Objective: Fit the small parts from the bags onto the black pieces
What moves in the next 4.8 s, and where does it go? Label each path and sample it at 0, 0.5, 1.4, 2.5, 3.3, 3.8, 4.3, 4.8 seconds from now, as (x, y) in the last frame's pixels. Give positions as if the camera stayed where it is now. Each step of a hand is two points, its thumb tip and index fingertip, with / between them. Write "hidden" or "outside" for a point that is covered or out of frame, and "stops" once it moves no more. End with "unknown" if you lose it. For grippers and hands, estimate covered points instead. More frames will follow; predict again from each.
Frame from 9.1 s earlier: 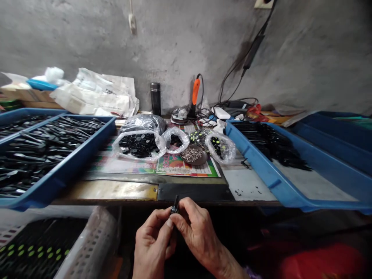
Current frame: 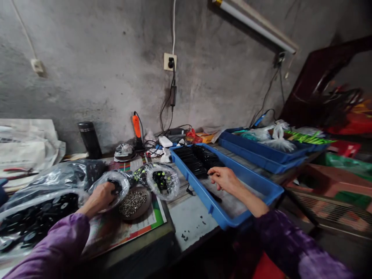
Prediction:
black plastic arm with round joint: hidden (221, 181) outside outside outside outside outside outside
small black plastic insert: hidden (113, 186) outside outside outside outside outside outside
left hand: (119, 191)/(114, 194) (115, 192)/(112, 195) outside outside outside outside outside outside
right hand: (211, 176)/(207, 176) (213, 178)/(208, 176) outside outside outside outside outside outside

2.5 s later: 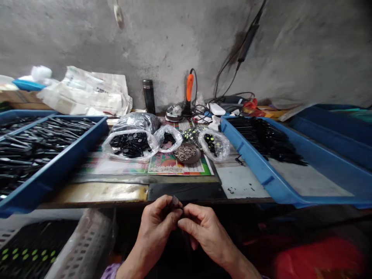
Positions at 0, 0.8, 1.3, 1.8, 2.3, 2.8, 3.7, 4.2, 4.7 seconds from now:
black plastic arm with round joint: (181, 214) (180, 220) (179, 224) (179, 222) (176, 221) (176, 221) (175, 224) (175, 230) (175, 232)
small black plastic insert: (175, 201) (171, 204) (169, 207) (168, 213) (174, 218) (175, 218) (175, 222) hidden hidden
left hand: (184, 210)/(181, 210) (182, 213)/(179, 212) (182, 214)/(177, 212) (170, 217)/(169, 227) (177, 225)/(176, 231) (180, 223)/(179, 230) (179, 229)/(180, 238) (181, 230)/(178, 240) (181, 235)/(180, 242)
right hand: (176, 219)/(181, 229) (174, 225)/(180, 235) (175, 231)/(179, 239) (173, 229)/(172, 223) (172, 229)/(170, 219) (173, 230)/(170, 219) (174, 222)/(174, 228) (173, 223)/(177, 232) (175, 229)/(174, 231)

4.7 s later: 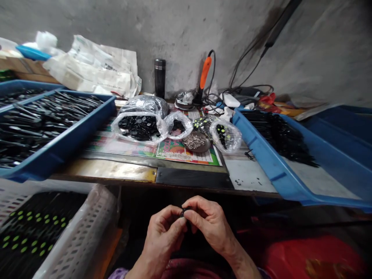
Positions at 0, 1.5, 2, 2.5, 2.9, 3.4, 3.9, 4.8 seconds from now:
black plastic arm with round joint: (183, 213) hidden hidden hidden (168, 201) (178, 208) (181, 211) (184, 216)
round black plastic disc: hidden hidden hidden (165, 161) (182, 188) (188, 197) (188, 204) (187, 213)
right hand: (183, 211)/(182, 212) (153, 137)/(154, 139) (152, 135)/(155, 135) (168, 155)/(167, 158) (186, 181)/(184, 185) (192, 190)/(191, 197) (190, 194)/(193, 204) (184, 200)/(187, 209)

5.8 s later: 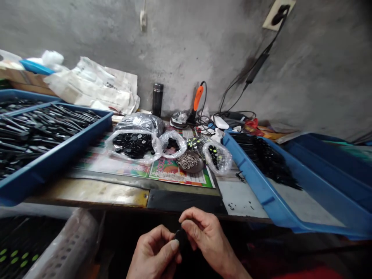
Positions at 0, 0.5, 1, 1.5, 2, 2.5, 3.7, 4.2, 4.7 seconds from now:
black plastic arm with round joint: (178, 235) (169, 217) (166, 215) (165, 214) (170, 220) (169, 224) (170, 226) (172, 224) (175, 239)
round black plastic disc: (180, 234) (168, 220) (165, 217) (164, 216) (170, 223) (168, 224) (168, 227) (170, 226) (175, 239)
small silver screw: hidden hidden hidden (191, 179) (173, 225) (168, 228) hidden hidden (175, 239)
left hand: (181, 235)/(174, 248) (171, 222)/(164, 235) (169, 219)/(162, 232) (169, 219)/(162, 230) (176, 224)/(167, 233) (169, 232)/(167, 236) (176, 235)/(169, 247) (176, 234)/(169, 248) (178, 241)/(171, 253)
right hand: (181, 219)/(181, 228) (193, 172)/(191, 165) (195, 171)/(191, 169) (193, 178)/(191, 181) (175, 223)/(177, 233) (172, 229)/(174, 237) (167, 229)/(167, 233) (168, 225)/(172, 238) (175, 217)/(174, 235)

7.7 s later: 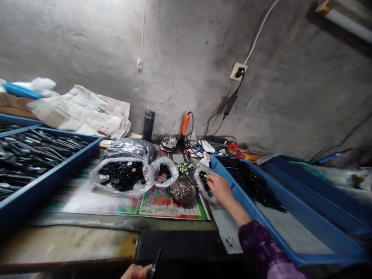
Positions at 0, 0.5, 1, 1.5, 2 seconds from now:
green and black round cap: hidden hidden (201, 223) outside outside
right hand: (205, 180)/(207, 180) (202, 178)/(203, 180) (202, 225)/(197, 221) outside outside

